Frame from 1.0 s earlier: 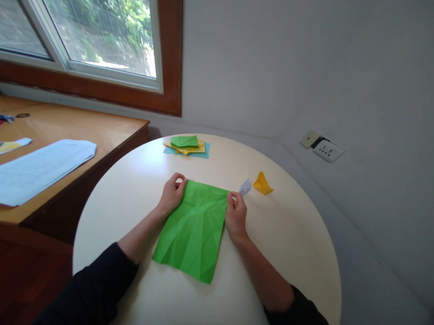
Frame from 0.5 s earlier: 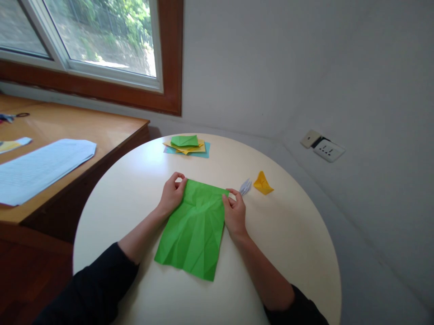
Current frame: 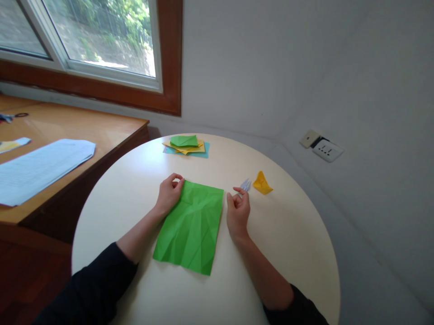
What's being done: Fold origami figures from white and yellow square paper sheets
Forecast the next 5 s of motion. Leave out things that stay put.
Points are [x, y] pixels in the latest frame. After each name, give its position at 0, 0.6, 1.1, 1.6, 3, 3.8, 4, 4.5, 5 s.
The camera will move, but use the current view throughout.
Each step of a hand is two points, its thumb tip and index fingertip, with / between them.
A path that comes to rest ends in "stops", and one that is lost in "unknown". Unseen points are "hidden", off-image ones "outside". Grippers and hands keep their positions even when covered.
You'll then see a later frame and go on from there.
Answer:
creased green square paper: [191, 225] [190, 227] [189, 228] hidden [195, 225] [196, 217] [194, 216] [194, 215] [193, 208]
left hand: [185, 180]/[183, 182] [185, 181]/[186, 182] [184, 181]/[185, 179] [190, 175]/[191, 173] [201, 204]/[206, 195] [198, 199]/[202, 189] [197, 197]/[199, 187] [176, 185]/[176, 176] [198, 216]/[198, 199]
right hand: [229, 194]/[232, 190] [190, 221]/[194, 195] [185, 231]/[187, 205] unknown

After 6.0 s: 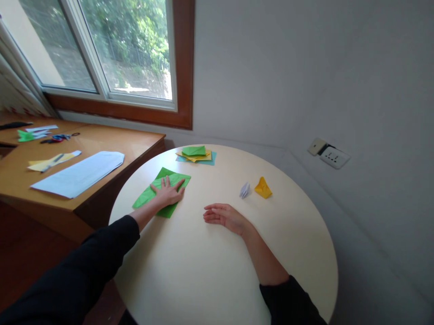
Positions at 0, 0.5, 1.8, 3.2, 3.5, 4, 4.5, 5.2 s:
yellow origami paper: [262, 189] [262, 189] [268, 190] [210, 192] [211, 195] [210, 197] [209, 205] [215, 212]
left hand: [185, 186]/[181, 179] [185, 186]/[183, 178] [187, 185]/[184, 176] [204, 186]/[206, 184] [206, 194]/[207, 187] [204, 193]/[206, 191] [206, 197]/[207, 201] [214, 205]/[212, 205]
right hand: [211, 210]/[205, 209] [247, 212]/[244, 219] [264, 197]/[264, 195] [217, 208]/[215, 205] [222, 205]/[217, 205] [221, 205]/[216, 205] [218, 206]/[213, 204] [217, 204]/[216, 205]

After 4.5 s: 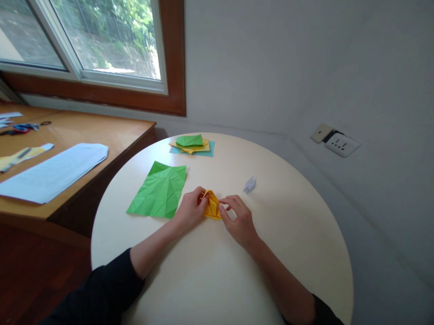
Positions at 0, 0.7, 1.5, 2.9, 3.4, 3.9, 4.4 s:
yellow origami paper: [212, 206] [219, 214] [220, 211] [219, 201] [218, 197] [218, 198] [214, 197]
left hand: [208, 196]/[209, 200] [217, 205]/[216, 204] [217, 207]/[218, 201] [221, 204]/[222, 207] [218, 200]/[220, 201] [221, 203]/[223, 201] [221, 204]/[219, 199]
right hand: [223, 206]/[217, 204] [222, 204]/[221, 205] [228, 203]/[225, 205] [237, 200]/[241, 197] [214, 214]/[215, 214] [219, 209]/[216, 213] [220, 210]/[217, 212]

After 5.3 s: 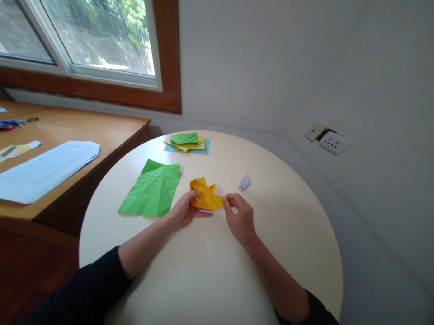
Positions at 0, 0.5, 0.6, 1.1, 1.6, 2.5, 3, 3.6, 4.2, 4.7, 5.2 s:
yellow origami paper: [205, 196] [209, 193] [209, 193] [207, 205] [215, 208] [218, 206] [219, 211] [217, 209] [218, 211] [217, 211] [217, 203]
left hand: [201, 198]/[210, 191] [199, 194]/[205, 188] [199, 193]/[205, 188] [206, 199]/[206, 199] [210, 195]/[213, 199] [209, 192]/[210, 200] [211, 195]/[211, 203] [209, 194]/[209, 203] [219, 211]/[212, 199] [205, 209]/[209, 197] [199, 196]/[199, 198]
right hand: [225, 199]/[223, 202] [232, 191]/[232, 196] [230, 191]/[230, 196] [211, 211]/[221, 186] [223, 198]/[218, 204] [229, 200]/[228, 199] [217, 204]/[232, 186] [220, 205]/[230, 183] [221, 205]/[225, 183] [223, 205]/[223, 183] [226, 202]/[230, 181]

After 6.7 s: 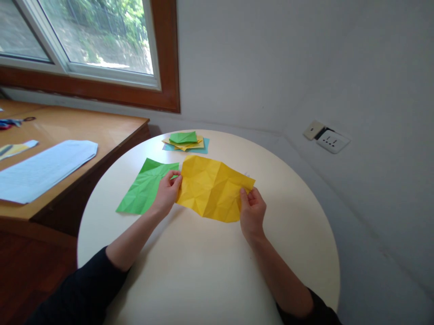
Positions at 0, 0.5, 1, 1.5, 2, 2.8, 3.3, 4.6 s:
yellow origami paper: [213, 189] [206, 189] [201, 197] [195, 195] [208, 180] [192, 163] [150, 176] [157, 186]
left hand: [184, 176]/[182, 176] [178, 171]/[176, 172] [177, 170]/[174, 171] [159, 161]/[158, 164] [200, 192]/[207, 188] [173, 174]/[167, 189] [137, 190]/[124, 201] [171, 189]/[168, 175]
right hand: [241, 189]/[240, 191] [237, 190]/[238, 187] [229, 193]/[229, 189] [224, 194]/[226, 195] [234, 190]/[237, 192] [223, 193]/[225, 196] [221, 196]/[223, 199] [220, 195]/[222, 198]

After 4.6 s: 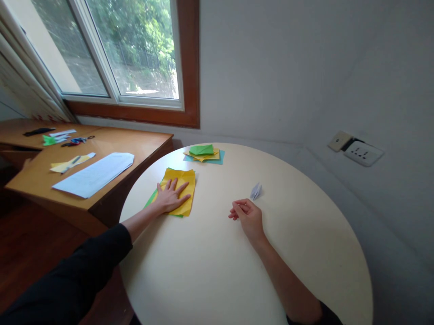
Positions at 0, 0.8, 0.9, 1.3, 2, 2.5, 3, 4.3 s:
left hand: [189, 195]/[187, 183] [189, 198]/[187, 185] [188, 199]/[186, 185] [192, 198]/[189, 184] [184, 208]/[185, 194] [176, 221]/[178, 205] [177, 220]/[179, 204] [218, 214]/[220, 212]
right hand: [232, 201]/[234, 205] [185, 192]/[181, 188] [180, 186]/[178, 181] [183, 181]/[185, 175] [181, 182]/[186, 175] [181, 182]/[186, 175] [182, 182]/[185, 175] [249, 195]/[274, 182]

